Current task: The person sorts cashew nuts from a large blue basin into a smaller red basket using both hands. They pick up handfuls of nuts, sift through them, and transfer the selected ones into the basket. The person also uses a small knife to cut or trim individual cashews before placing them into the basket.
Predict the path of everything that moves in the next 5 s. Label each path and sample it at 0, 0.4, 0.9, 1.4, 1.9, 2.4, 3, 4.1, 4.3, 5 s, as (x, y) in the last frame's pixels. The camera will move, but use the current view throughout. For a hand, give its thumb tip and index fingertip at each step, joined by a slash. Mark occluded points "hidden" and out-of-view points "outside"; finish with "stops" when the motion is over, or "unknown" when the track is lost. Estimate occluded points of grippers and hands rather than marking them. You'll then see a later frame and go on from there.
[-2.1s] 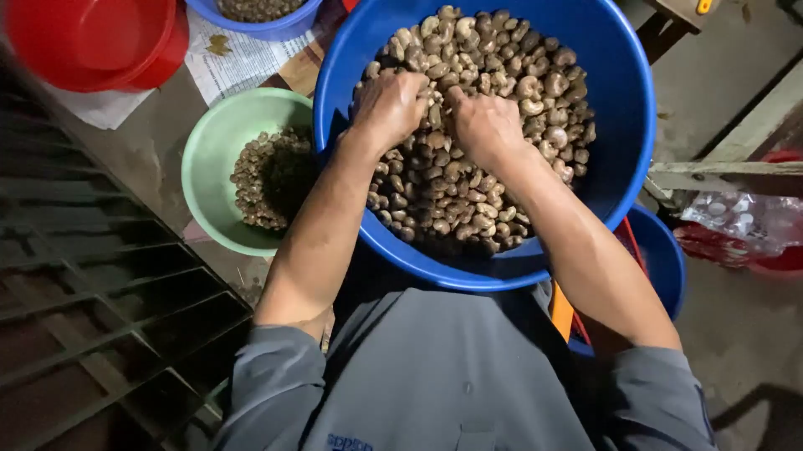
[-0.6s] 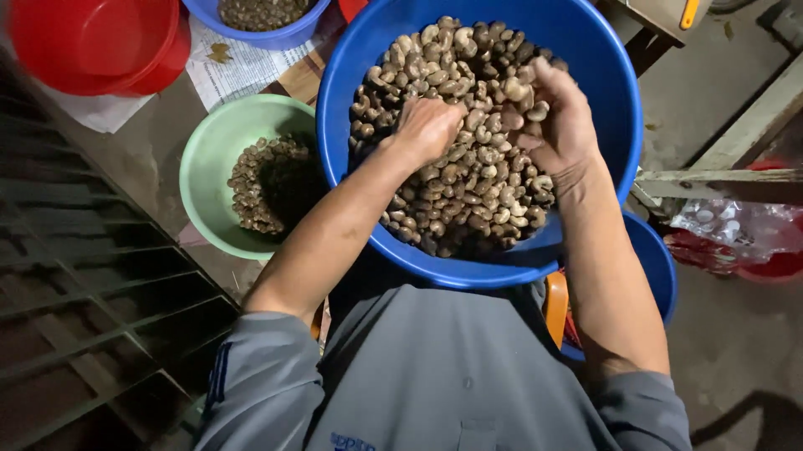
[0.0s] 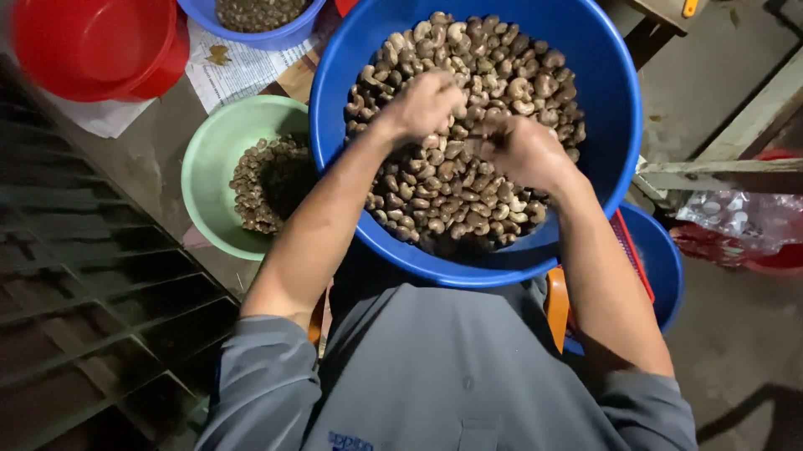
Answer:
handful of cashews: (522, 115) (519, 125) (514, 138) (511, 137) (573, 122) (653, 254) hidden hidden hidden hidden
left hand: (457, 99)/(449, 106) (474, 87)/(470, 87) (468, 82)/(468, 82) (525, 88)/(524, 91) (489, 111)/(484, 117) (466, 141)/(478, 140) (442, 85)/(445, 94) (451, 84)/(439, 98) (448, 46)/(442, 76) (419, 118)/(431, 135)
right hand: (481, 156)/(480, 135) (483, 164)/(491, 161) (501, 115)/(487, 115) (526, 78)/(493, 102) (612, 68)/(566, 99) (690, 234)/(670, 235) (670, 151)/(689, 130) (483, 105)/(485, 77) (491, 101)/(497, 89) (573, 20)/(532, 49)

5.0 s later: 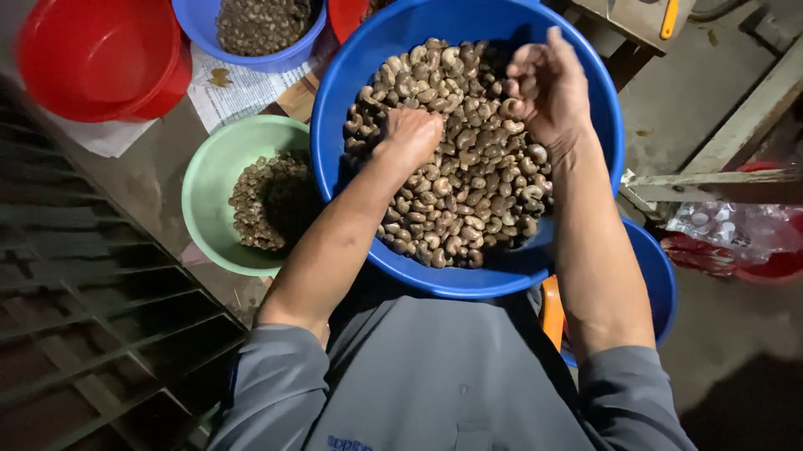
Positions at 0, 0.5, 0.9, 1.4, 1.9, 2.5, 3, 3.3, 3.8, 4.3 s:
handful of cashews: (521, 98) (514, 97) (509, 97) (508, 90) (508, 81) hidden hidden hidden hidden hidden
left hand: (415, 127)/(427, 143) (427, 150)/(416, 149) (428, 45)/(431, 70) (435, 92)/(425, 119) (421, 41)/(439, 59) (396, 101)/(402, 110) (402, 82)/(414, 121) (436, 65)/(439, 71) (426, 58)/(429, 78) (421, 101)/(420, 96)
right hand: (558, 30)/(520, 59) (484, 112)/(502, 100) (523, 42)/(502, 81) (464, 119)/(480, 104) (520, 42)/(502, 59) (446, 114)/(438, 104) (431, 131)/(436, 109) (442, 111)/(443, 104) (450, 79)/(448, 72) (457, 112)/(449, 117)

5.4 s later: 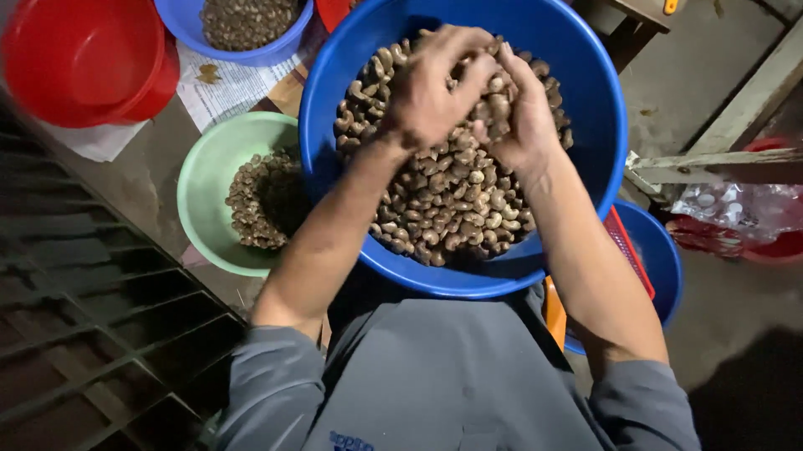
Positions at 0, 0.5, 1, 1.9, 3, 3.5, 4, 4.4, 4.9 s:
handful of cashews: (493, 100) (689, 183) hidden hidden hidden hidden hidden hidden hidden
left hand: (484, 66)/(489, 47) (379, 144)/(380, 128) (372, 147)/(372, 132) (660, 304)/(704, 304) (351, 109)/(360, 96) (390, 137)/(391, 137) (394, 148)/(424, 132) (410, 95)/(414, 101) (408, 116)/(410, 119)
right hand: (513, 46)/(483, 69) (721, 153)/(693, 157) (642, 205)/(659, 203) (455, 49)/(455, 31) (475, 110)/(467, 103) (426, 164)/(427, 154) (478, 105)/(489, 87) (467, 137)/(457, 119) (459, 134)/(467, 126)

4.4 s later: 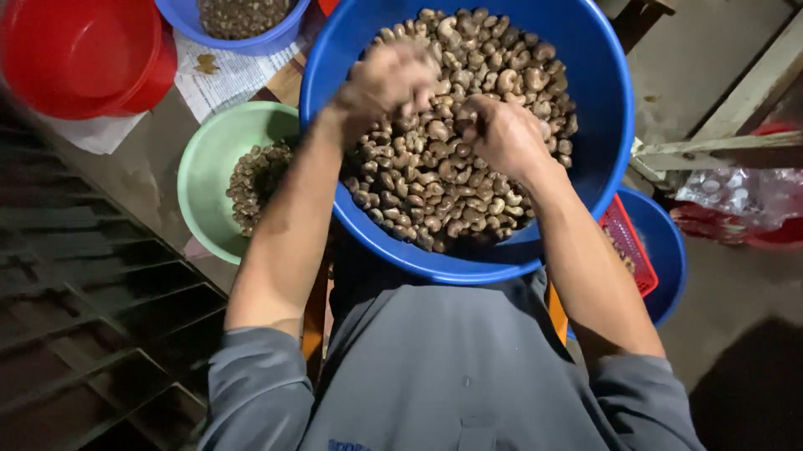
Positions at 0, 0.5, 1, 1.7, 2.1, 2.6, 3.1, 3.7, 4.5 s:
handful of cashews: hidden hidden (528, 83) (527, 92) (527, 97) hidden hidden (521, 111) (537, 97)
left hand: (425, 83)/(429, 90) (420, 106)/(421, 110) (413, 124)/(411, 136) (418, 66)/(431, 62) (435, 119)/(430, 122) (444, 119)/(436, 129) (437, 62)/(438, 70) (434, 104)/(427, 120) (475, 107)/(482, 103)
right hand: (479, 129)/(470, 111) (470, 126)/(479, 118) (543, 43)/(528, 58) (448, 150)/(466, 156) (533, 67)/(513, 80) (489, 122)/(481, 113) (487, 147)/(474, 125) (526, 60)/(514, 84) (562, 45)/(530, 66)

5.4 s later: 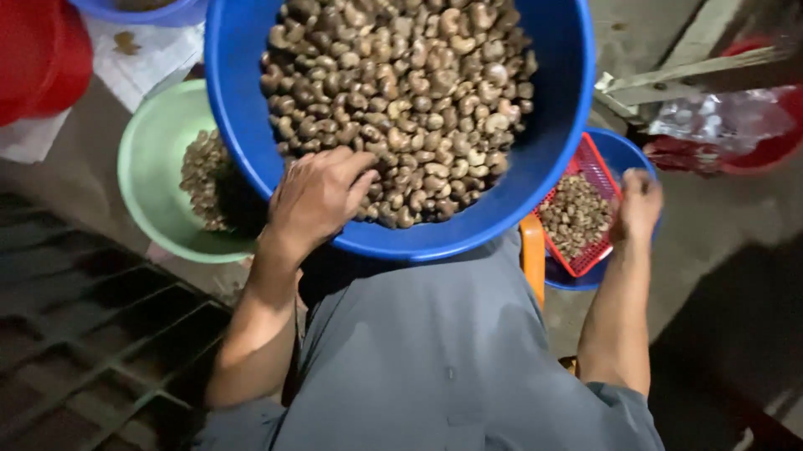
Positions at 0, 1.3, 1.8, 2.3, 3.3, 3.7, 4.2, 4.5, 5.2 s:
left hand: (373, 178)/(375, 164) (414, 147)/(414, 149) (397, 110)/(398, 106) (308, 97)/(340, 87) (383, 88)/(381, 99) (402, 122)/(406, 128) (391, 182)/(391, 166) (390, 185)/(390, 165) (421, 183)/(427, 178)
right hand: (630, 173)/(634, 177) (472, 170)/(471, 137) (438, 163)/(432, 149) (439, 150)/(424, 137) (439, 159)/(433, 126) (445, 159)/(441, 120) (424, 169)/(420, 127) (422, 166)/(418, 134) (487, 110)/(494, 124)

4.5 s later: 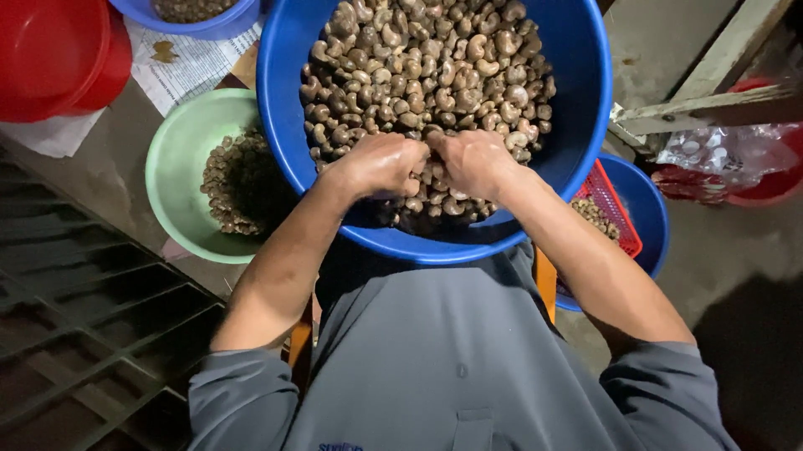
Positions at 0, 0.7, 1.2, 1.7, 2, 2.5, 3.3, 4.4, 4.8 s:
left hand: (411, 189)/(411, 171) (440, 188)/(445, 185) (445, 172)/(446, 169) (470, 127)/(470, 142) (441, 137)/(443, 143) (450, 114)/(461, 113) (468, 130)/(472, 133) (437, 127)/(438, 134) (418, 96)/(442, 75)
right hand: (441, 173)/(438, 143) (509, 119)/(514, 133) (517, 159)/(523, 125) (556, 89)/(550, 81) (572, 59)/(565, 87) (497, 134)/(511, 118) (515, 132)/(527, 124) (479, 101)/(489, 66) (469, 104)/(472, 70)

